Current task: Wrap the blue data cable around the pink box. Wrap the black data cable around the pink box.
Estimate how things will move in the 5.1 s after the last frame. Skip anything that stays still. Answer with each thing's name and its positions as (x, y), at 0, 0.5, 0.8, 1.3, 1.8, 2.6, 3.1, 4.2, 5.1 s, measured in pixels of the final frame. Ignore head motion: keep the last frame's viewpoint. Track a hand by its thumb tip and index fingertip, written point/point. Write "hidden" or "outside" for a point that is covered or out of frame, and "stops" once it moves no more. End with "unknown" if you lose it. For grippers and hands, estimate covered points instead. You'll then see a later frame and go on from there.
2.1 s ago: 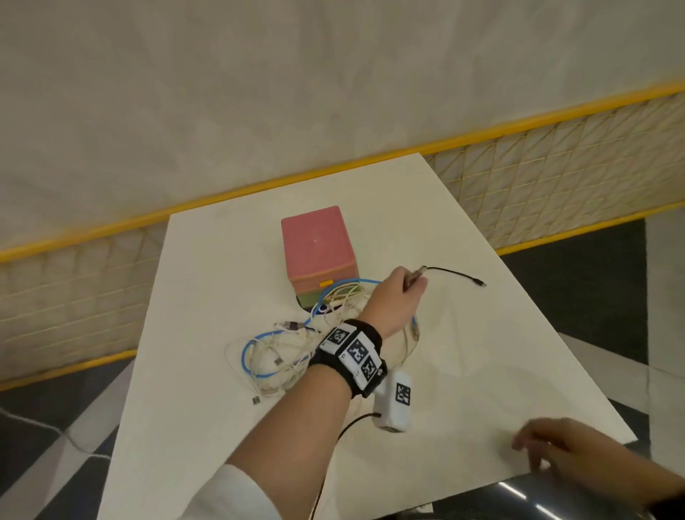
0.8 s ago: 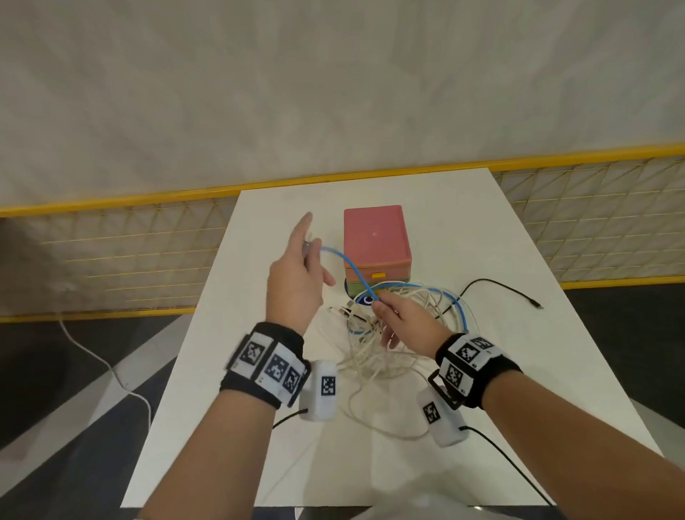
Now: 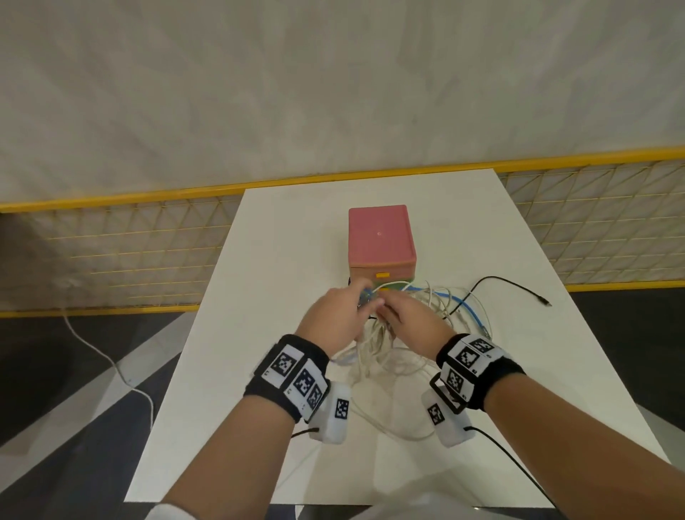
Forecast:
blue data cable: (449, 298) (311, 259) (379, 290) (314, 290) (309, 285) (297, 292) (315, 336) (323, 318) (323, 301)
black data cable: (490, 278) (490, 278) (490, 278) (490, 278) (490, 278) (490, 278) (490, 278) (471, 290) (333, 286)
left hand: (381, 297)/(377, 287) (370, 280)/(376, 261) (373, 270)/(365, 274) (376, 290)/(367, 294) (375, 304)/(372, 305) (357, 277)/(355, 284) (353, 284)/(358, 289) (315, 272)/(320, 268) (308, 207)/(296, 236)
right hand: (376, 304)/(376, 316) (377, 307)/(381, 320) (383, 327)/(380, 315) (383, 308)/(382, 314) (385, 318)/(382, 321) (382, 330)/(381, 314) (362, 296)/(366, 301) (352, 285)/(352, 279) (358, 301)/(360, 315)

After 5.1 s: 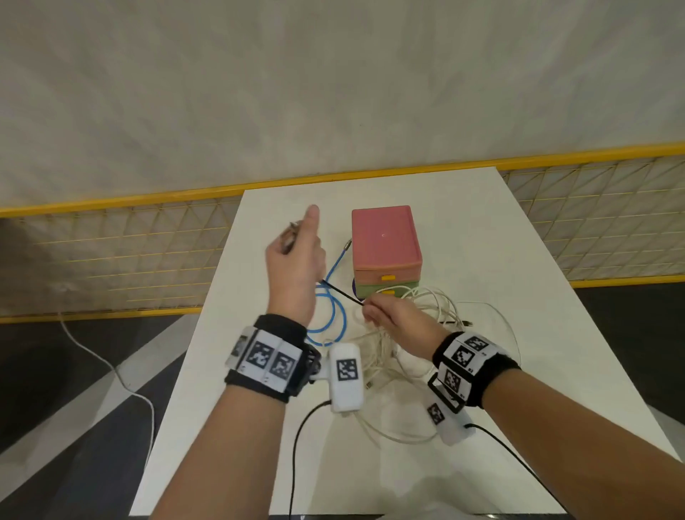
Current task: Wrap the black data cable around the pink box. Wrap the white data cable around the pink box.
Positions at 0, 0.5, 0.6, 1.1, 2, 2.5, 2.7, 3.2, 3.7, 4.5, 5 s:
blue data cable: (333, 309) (294, 313) (336, 319) (286, 309) (320, 318) (326, 313) (283, 320) (340, 320) (328, 320) (300, 312) (267, 317)
black data cable: (342, 293) (358, 283) (364, 264) (310, 291) (302, 262) (312, 331) (338, 263) (352, 312) (334, 300) (312, 284) hidden
tangle of white data cables: (396, 354) (396, 354) (396, 354) (396, 354) (382, 358) (391, 343) (379, 343) (399, 347) stops
left hand: (316, 212)/(303, 242) (376, 275)/(367, 298) (341, 235)/(338, 262) (356, 305)/(353, 310) (317, 274)/(301, 298) (321, 251)/(316, 273) (364, 251)/(355, 269) (345, 213)/(350, 246) (362, 245)/(358, 236) (404, 295)/(390, 298) (358, 270)/(356, 229)
right hand: (365, 306)/(368, 321) (379, 281)/(375, 293) (387, 286)/(386, 300) (371, 309)/(368, 310) (377, 319)/(373, 324) (359, 284)/(360, 289) (357, 271)/(351, 276) (361, 279)/(361, 297) (386, 289)/(392, 307) (394, 295)/(381, 303) (405, 299)/(405, 318)

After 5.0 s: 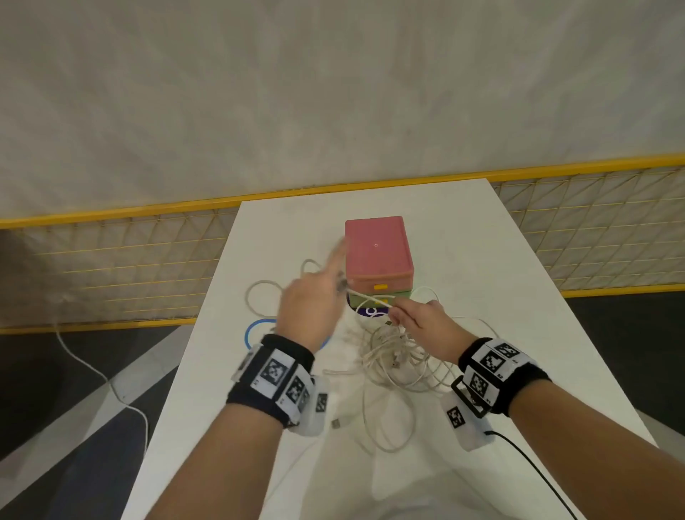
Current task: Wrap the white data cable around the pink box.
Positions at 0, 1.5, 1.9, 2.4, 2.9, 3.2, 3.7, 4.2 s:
blue data cable: (259, 325) (294, 316) (329, 326) (336, 266) (324, 306) (324, 327) (268, 339) (272, 341)
black data cable: hidden (322, 282) (341, 258) (340, 258) (329, 272) (336, 260) (303, 283) (307, 285)
left hand: (349, 279)/(346, 239) (379, 290)/(367, 295) (341, 264)/(330, 252) (375, 278)/(367, 277) (325, 239)/(300, 200) (337, 261)/(329, 272) (349, 300)/(340, 310) (348, 301)/(340, 318)
right hand: (395, 307)/(396, 326) (402, 306)/(396, 309) (403, 292)/(398, 307) (397, 297)/(395, 307) (413, 333)/(402, 323) (391, 329)/(390, 330) (410, 354)/(390, 344) (411, 333)/(401, 335)

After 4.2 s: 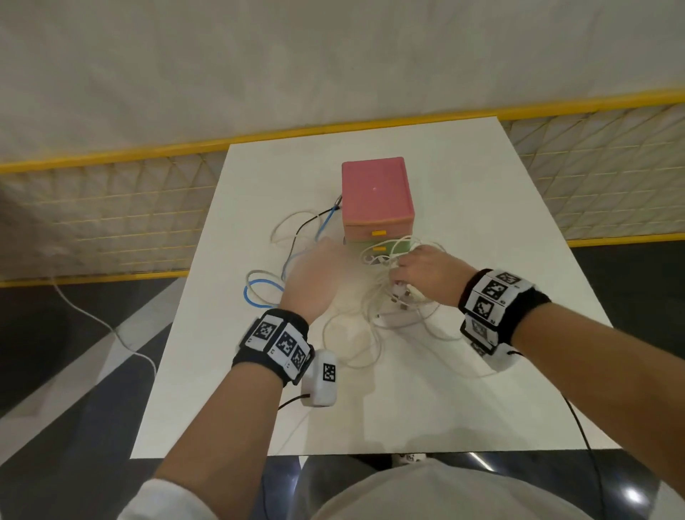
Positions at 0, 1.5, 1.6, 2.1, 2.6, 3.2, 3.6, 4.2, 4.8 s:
blue data cable: (265, 287) (313, 279) (316, 293) (255, 281) (317, 278) (316, 289) (303, 281) (282, 268) (288, 258)
black data cable: (301, 229) hidden (335, 203) hidden hidden hidden hidden (278, 267) (293, 247)
tangle of white data cables: (398, 295) (402, 302) (404, 299) (403, 299) (411, 301) (400, 299) (395, 296) (397, 298) (404, 303)
left hand: (344, 246)/(336, 264) (348, 193)/(346, 201) (377, 236)/(371, 242) (377, 225)/(372, 191) (326, 191)/(315, 161) (363, 216)/(342, 229) (369, 219)/(355, 178) (374, 222)/(371, 197) (376, 241)/(360, 248)
right hand: (409, 279)/(398, 282) (395, 227)/(397, 243) (390, 205)/(402, 226) (377, 228)/(390, 249) (375, 243)/(382, 264) (374, 230)/(371, 250) (377, 235)/(373, 252) (381, 233)/(382, 251) (385, 259)/(382, 263)

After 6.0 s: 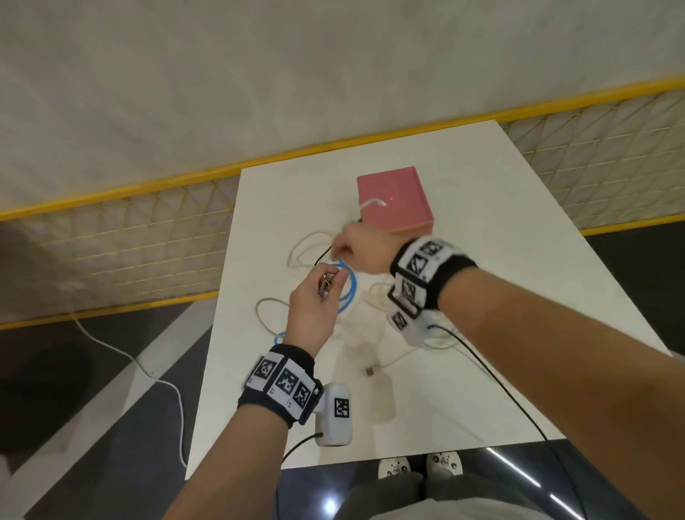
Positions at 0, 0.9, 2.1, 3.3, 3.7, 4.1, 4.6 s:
blue data cable: (349, 287) (353, 281) (340, 268) (339, 272) (341, 272) (352, 277) (365, 284)
black data cable: (322, 255) (334, 244) (335, 262) (340, 260) (341, 261) hidden hidden
tangle of white data cables: (391, 306) (432, 285) (452, 300) (465, 292) (472, 293) stops
left hand: (343, 270)/(343, 280) (340, 252)/(336, 276) (427, 253)/(421, 264) (429, 233)/(416, 246) (432, 233)/(425, 206) (377, 204)/(373, 200) (368, 189)/(364, 200)
right hand: (351, 254)/(334, 259) (403, 345)/(401, 348) (429, 249)/(430, 266) (451, 235)/(444, 250) (455, 236)/(444, 251) (455, 237)/(449, 251) (466, 245)/(467, 262)

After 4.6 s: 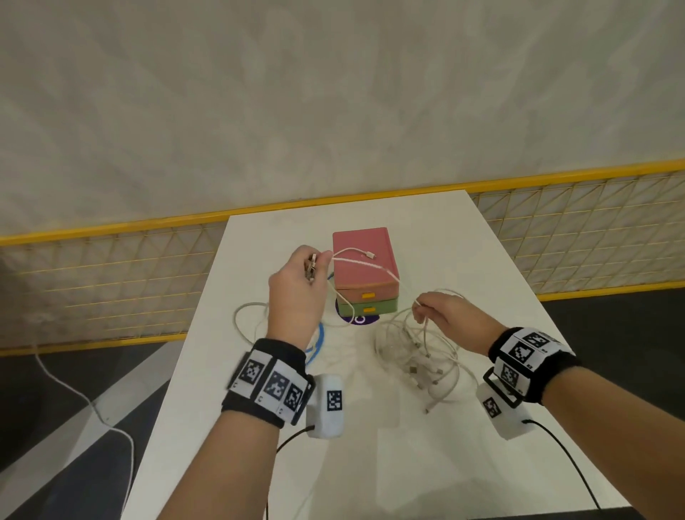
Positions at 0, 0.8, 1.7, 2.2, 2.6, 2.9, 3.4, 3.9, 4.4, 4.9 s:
blue data cable: (319, 338) (313, 331) (303, 316) (305, 326) (308, 324) (304, 324) (314, 342) (316, 329) (318, 329) (305, 322)
black data cable: hidden hidden (290, 323) (294, 322) (305, 314) (306, 311) hidden hidden hidden (297, 311)
tangle of white data cables: (417, 352) (416, 349) (416, 343) (419, 341) (419, 353) (408, 358) (427, 359) (425, 346) (412, 330) (416, 331)
left hand: (327, 249)/(324, 258) (309, 282)/(293, 258) (355, 320)/(339, 283) (366, 327)/(363, 302) (395, 302)/(398, 286) (381, 283)/(385, 280) (336, 269)/(330, 265) (310, 257)/(302, 254) (312, 246)/(305, 261) (286, 226)/(283, 241)
right hand: (422, 306)/(422, 322) (377, 276)/(375, 283) (433, 370)/(432, 361) (430, 357)/(429, 359) (398, 301)/(392, 302) (384, 306)/(376, 304) (399, 309)/(401, 323) (408, 285)/(410, 302) (403, 283)/(407, 298) (411, 291)/(414, 309)

